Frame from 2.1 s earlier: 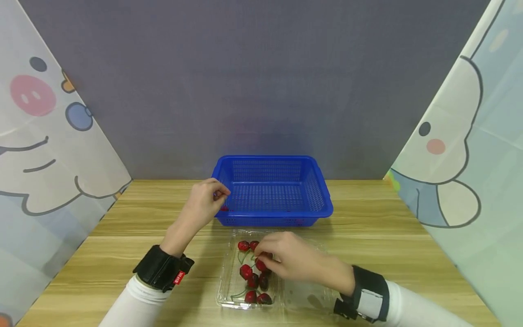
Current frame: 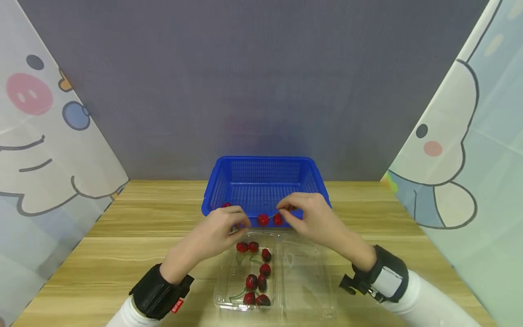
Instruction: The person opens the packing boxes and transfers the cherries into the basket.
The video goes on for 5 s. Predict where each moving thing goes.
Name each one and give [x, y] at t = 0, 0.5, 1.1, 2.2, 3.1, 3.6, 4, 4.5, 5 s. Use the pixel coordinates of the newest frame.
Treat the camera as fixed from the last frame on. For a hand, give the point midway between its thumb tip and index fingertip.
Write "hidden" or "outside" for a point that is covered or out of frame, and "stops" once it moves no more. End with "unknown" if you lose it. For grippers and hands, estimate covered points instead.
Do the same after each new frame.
pair of red cherries: [270, 220] [279, 206] [286, 195] [293, 190] [290, 209] stops
left hand: [246, 235] [253, 258] [258, 274] [266, 280] stops
right hand: [279, 214] [288, 200] [294, 188] [298, 182] [297, 184] [299, 187] [300, 188] [301, 191] [300, 196]

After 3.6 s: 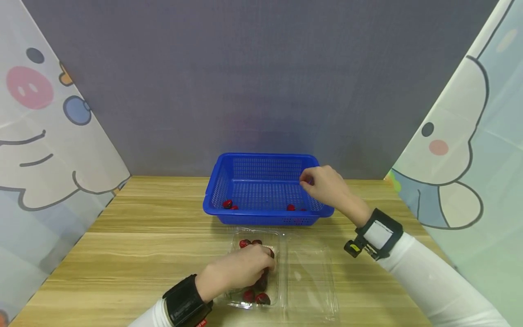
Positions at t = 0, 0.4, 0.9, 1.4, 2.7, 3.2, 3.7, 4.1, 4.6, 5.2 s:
pair of red cherries: [269, 262] [269, 262] [268, 262] [268, 263] [265, 245] [260, 230] [257, 219] [254, 210] [249, 204] [241, 196]
left hand: [264, 280] [267, 278] [264, 275] [265, 276] [262, 259] [256, 244] [254, 232] [251, 222] [247, 215] [239, 205]
right hand: [301, 185] [302, 186] [303, 190] [303, 194] [292, 209] [282, 232] [267, 259] [260, 279] [257, 294] [256, 295]

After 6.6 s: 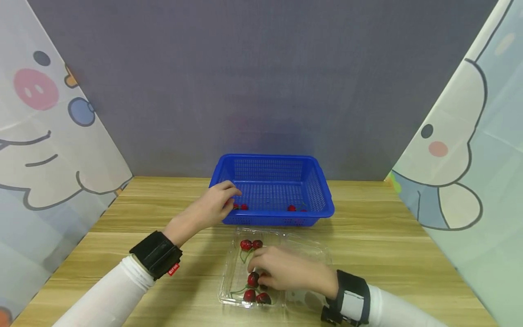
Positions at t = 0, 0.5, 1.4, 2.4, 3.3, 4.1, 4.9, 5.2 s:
pair of red cherries: [252, 287] [251, 287] [253, 287] [253, 274] [258, 258] [272, 235] [280, 209] [283, 206]
left hand: [234, 201] [237, 205] [237, 210] [237, 212] [243, 220] [247, 244] [261, 273] [267, 280]
right hand: [253, 286] [253, 288] [254, 290] [254, 274] [259, 256] [276, 234] [286, 208] [289, 206]

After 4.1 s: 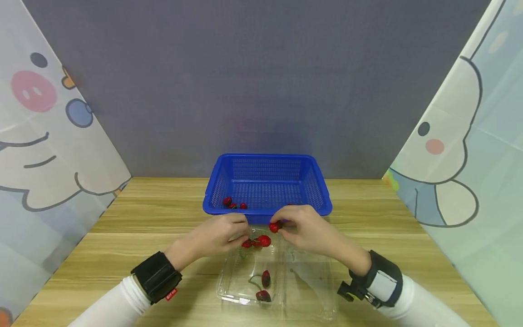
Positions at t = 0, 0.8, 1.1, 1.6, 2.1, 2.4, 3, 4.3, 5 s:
pair of red cherries: [270, 233] [277, 208] [280, 204] [285, 202] [289, 197] [289, 195] [290, 190] [276, 206] [276, 206]
pair of dark red cherries: [265, 287] [265, 287] [265, 287] [264, 287] [263, 288] [262, 288] [262, 288] [262, 279] [258, 263]
left hand: [246, 243] [259, 272] [265, 279] [269, 290] [268, 294] [267, 294] [268, 294] [266, 280] [263, 262]
right hand: [274, 233] [283, 207] [286, 205] [291, 200] [295, 197] [296, 193] [296, 188] [293, 195] [287, 209]

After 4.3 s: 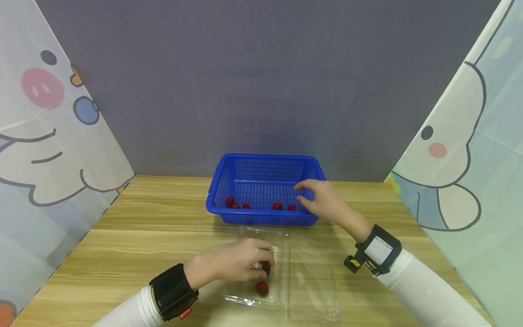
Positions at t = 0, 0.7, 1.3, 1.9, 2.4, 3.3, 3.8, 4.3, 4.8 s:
pair of dark red cherries: [264, 278] [260, 262] [257, 248] [256, 239] [251, 227] [242, 209] [239, 204] stops
pair of red cherries: [255, 244] [255, 244] [255, 244] [255, 244] [255, 244] [251, 243] [252, 244] [257, 247] [254, 255]
left hand: [267, 279] [265, 262] [261, 249] [258, 239] [252, 225] [242, 204] [239, 200] stops
right hand: [296, 196] [290, 209] [278, 231] [267, 244] [258, 253] [253, 257] [253, 257] [258, 261] [255, 268]

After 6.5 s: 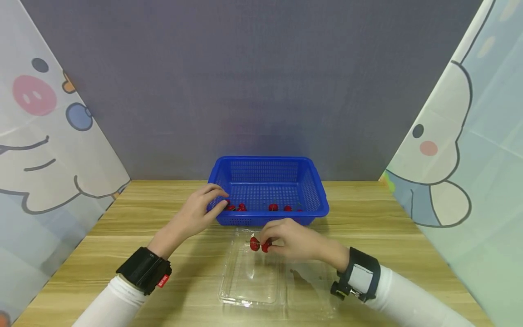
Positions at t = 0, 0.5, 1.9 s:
pair of red cherries: [261, 244] [270, 226] [295, 192]
left hand: [224, 204] [216, 202] [198, 210]
right hand: [263, 254] [273, 235] [297, 195]

